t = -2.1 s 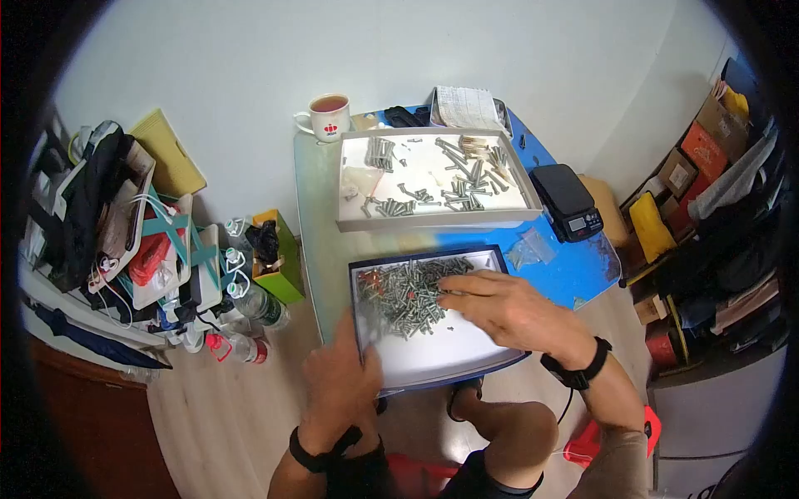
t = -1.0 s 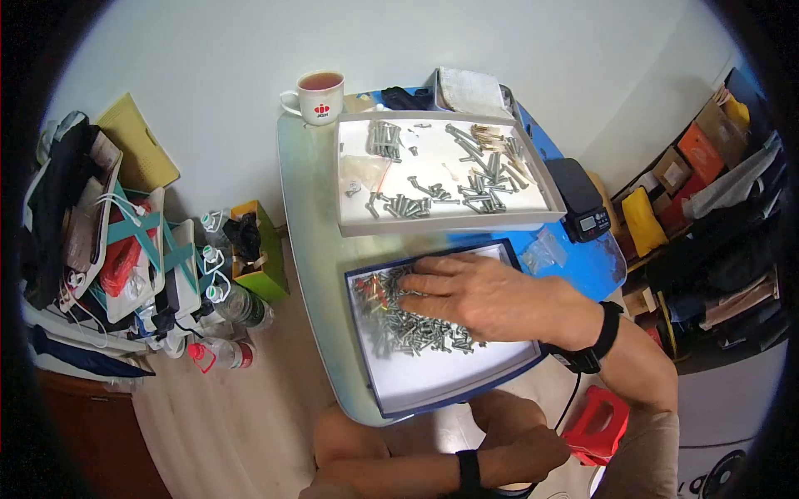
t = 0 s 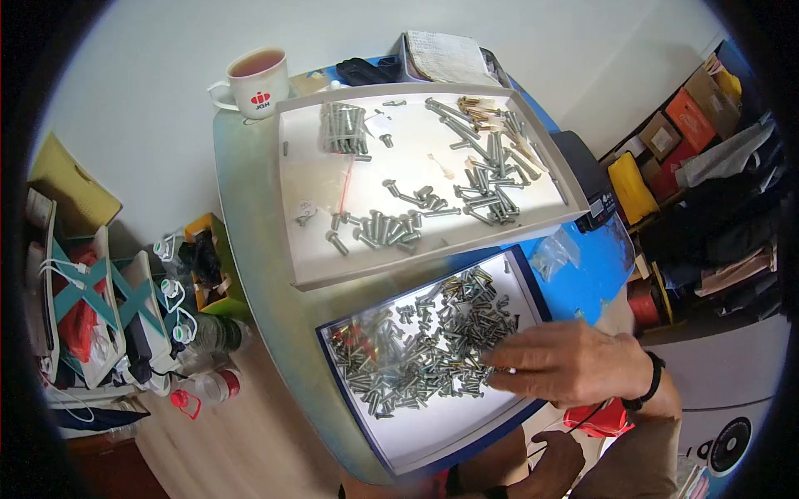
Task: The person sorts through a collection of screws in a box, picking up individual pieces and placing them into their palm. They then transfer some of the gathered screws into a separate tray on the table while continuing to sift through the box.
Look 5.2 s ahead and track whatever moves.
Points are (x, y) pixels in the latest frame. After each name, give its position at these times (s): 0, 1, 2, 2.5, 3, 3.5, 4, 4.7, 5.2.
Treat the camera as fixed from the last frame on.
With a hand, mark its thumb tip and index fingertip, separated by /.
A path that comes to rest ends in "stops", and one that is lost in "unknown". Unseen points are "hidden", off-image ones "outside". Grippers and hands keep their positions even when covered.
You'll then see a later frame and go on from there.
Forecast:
long silver screw: hidden hidden hidden hidden hidden hidden (503, 314) (523, 349) (592, 417)
pile of small mixed screws: (427, 346) (416, 355) (413, 357) (419, 356) (420, 355) (413, 358) (429, 351) stops
left hand: (560, 462)/(555, 454) (569, 441)/(570, 428) (566, 426)/(566, 420) (565, 430)/(566, 422) (569, 428)/(571, 416) (569, 429)/(570, 418) (607, 409)/(614, 405) (515, 356)/(528, 327) (583, 418)/(607, 418)
right hand: (528, 394)/(498, 378) (488, 361)/(486, 351) (456, 346)/(445, 332) (461, 310)/(432, 296) (476, 320)/(470, 317) (468, 343)/(470, 335) (507, 321)/(500, 314) (539, 356)/(532, 341) (492, 344)/(478, 323)

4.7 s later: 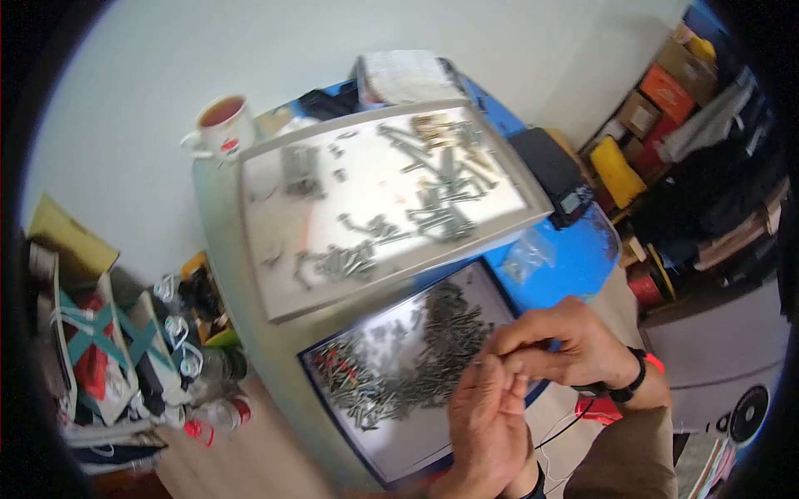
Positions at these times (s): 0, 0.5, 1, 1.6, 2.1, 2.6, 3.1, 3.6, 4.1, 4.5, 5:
long silver screw: (489, 358) (557, 423) hidden hidden (542, 393) (567, 387) (541, 395) (520, 401) (517, 434) (501, 436) (506, 431)
pile of small mixed screws: (406, 364) (406, 364) (389, 374) (393, 384) (396, 378) (399, 372) (397, 380) (396, 381) (406, 369) stops
left hand: (481, 366)/(496, 336) (544, 425)/(577, 422) (571, 414)/(591, 421) (584, 410)/(601, 395) (550, 393)/(579, 387) (579, 384)/(598, 357) (546, 407)/(564, 369) (483, 421)/(533, 349) (521, 445)/(550, 414) (509, 451)/(530, 419) (507, 447)/(530, 410)
right hand: (504, 365)/(496, 351) (456, 356)/(440, 338) (412, 383)/(351, 371) (404, 374)/(354, 355) (394, 350)/(370, 340) (442, 358)/(449, 348) (426, 351)/(424, 340) (414, 354)/(406, 345) (494, 359)/(460, 356) (514, 384)/(483, 371) (497, 369)/(467, 362)

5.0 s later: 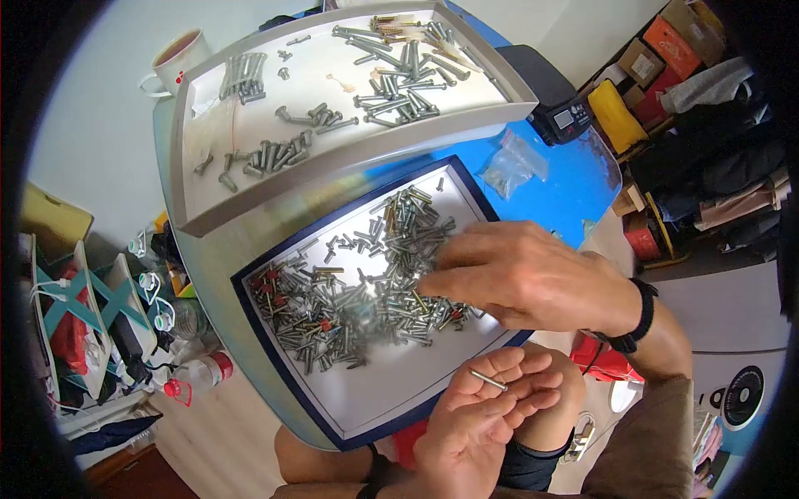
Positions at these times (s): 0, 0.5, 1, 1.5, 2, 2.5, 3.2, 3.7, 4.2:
long silver screw: (488, 380) (460, 416) (460, 411) (475, 384) (456, 370) (446, 363) (436, 342) (475, 356) (475, 348)
brass-tinted screw: hidden hidden hidden hidden hidden hidden (441, 299) (476, 346) (483, 351)
left hand: (489, 403)/(520, 353) (453, 442)/(493, 386) (453, 408)/(493, 379) (480, 406)/(501, 340) (466, 393)/(481, 323) (456, 388)/(467, 317) (378, 323)/(462, 302) (461, 347)/(497, 328) (474, 351)/(506, 341)
right hand: (477, 297)/(437, 285) (452, 304)/(453, 292) (479, 301)/(478, 288) (455, 245)/(406, 216) (451, 244)/(417, 219) (438, 242)/(436, 230) (473, 297)/(459, 296) (493, 354)/(478, 337) (477, 348)/(452, 330)

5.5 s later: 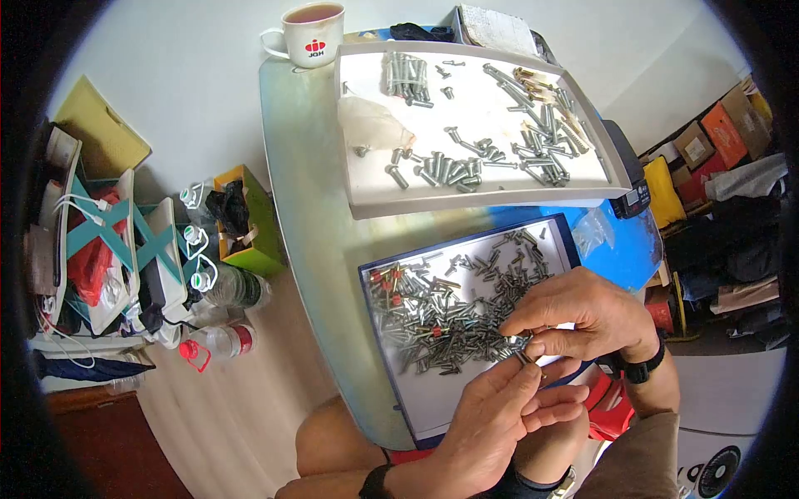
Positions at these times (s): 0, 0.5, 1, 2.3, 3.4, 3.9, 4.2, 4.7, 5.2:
long silver screw: (521, 357) (505, 358) hidden hidden hidden (559, 394) (545, 405) (545, 416) (558, 408)
pile of small mixed screws: (456, 312) (442, 315) (440, 325) (436, 319) (462, 304) (457, 327) (460, 327) (475, 312) (467, 305)
left hand: (530, 363)/(556, 359) (517, 360)/(540, 354) (522, 358)/(550, 354) (547, 384)/(568, 386) (552, 384)/(577, 375) (565, 393)/(588, 388) (556, 405)/(579, 409) (553, 420)/(578, 404) (565, 408)/(582, 408)
right hand: (527, 349)/(509, 329) (515, 358)/(465, 300) (487, 329)/(405, 288) (483, 347)/(438, 325) (556, 354)/(522, 333) (464, 305)/(404, 283) (431, 289)/(404, 276) (541, 289)/(525, 270) (544, 362)/(516, 338)

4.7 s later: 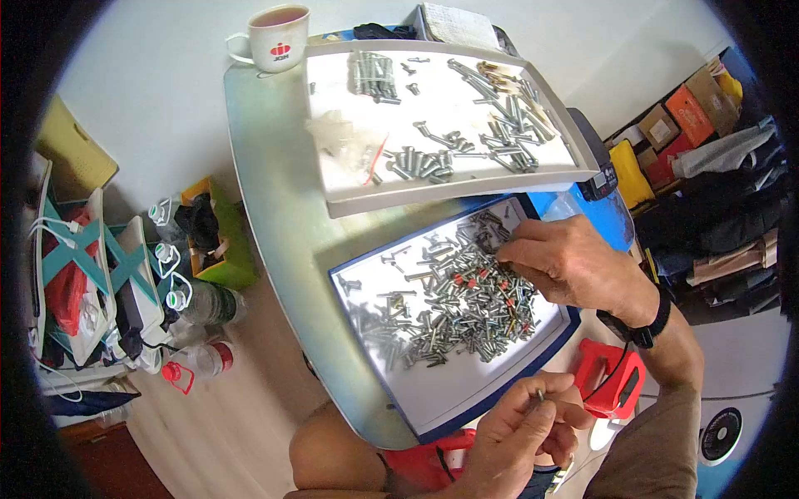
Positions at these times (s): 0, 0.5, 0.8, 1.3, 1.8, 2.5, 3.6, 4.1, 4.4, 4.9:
long silver screw: (541, 397) (550, 388) (564, 386) (566, 373) (566, 360) (532, 332) (554, 350) (558, 390) hidden hidden
shorter silver screw: hidden hidden hidden hidden hidden (560, 277) (563, 341) (561, 393) hidden hidden
pile of small mixed screws: (456, 303) (451, 297) (455, 293) (462, 296) (481, 287) (481, 289) (481, 289) (481, 289) (481, 289) (475, 295)
left hand: (549, 399)/(571, 381) (557, 388)/(575, 385) (572, 385)/(585, 384) (572, 373)/(585, 372) (566, 359)/(585, 357) (518, 325)/(537, 309) (538, 339)/(553, 338) (545, 383)/(557, 367) (551, 382)/(570, 376) (579, 391)/(587, 376)
right hand: (519, 274)/(501, 257) (530, 345)/(500, 324) (545, 369)/(520, 355) (552, 357)/(530, 337) (556, 290)/(539, 264) (568, 283)/(566, 272) (568, 337)/(572, 329) (560, 271)/(561, 261) (542, 272)/(540, 255) (530, 353)/(522, 334)

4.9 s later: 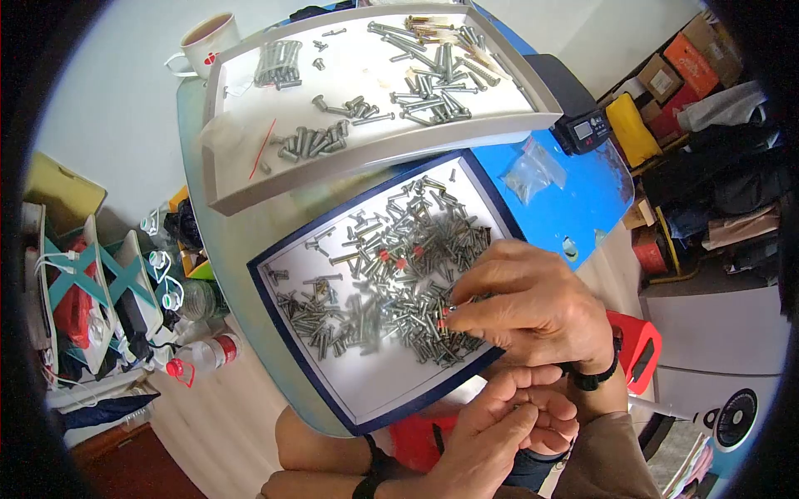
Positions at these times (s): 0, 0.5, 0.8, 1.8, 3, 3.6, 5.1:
long silver screw: hidden hidden (523, 430) (466, 398) (453, 352) (446, 354) (305, 346)
shorter silver screw: hidden hidden hidden hidden (448, 360) (442, 361) (313, 353)
small brass screw: hidden hidden hidden (476, 321) (506, 357) (484, 333) hidden
left hand: (538, 392)/(555, 372) (537, 435)/(556, 424) (534, 438)/(552, 409) (457, 398)/(479, 365) (453, 392)/(448, 313) (418, 358)/(447, 308) (285, 352)/(302, 314)
right hand: (468, 344)/(455, 322) (473, 322)/(459, 306) (481, 311)/(467, 299) (479, 322)/(477, 307) (493, 354)/(482, 333) (500, 333)/(494, 323) (435, 330)/(435, 316)

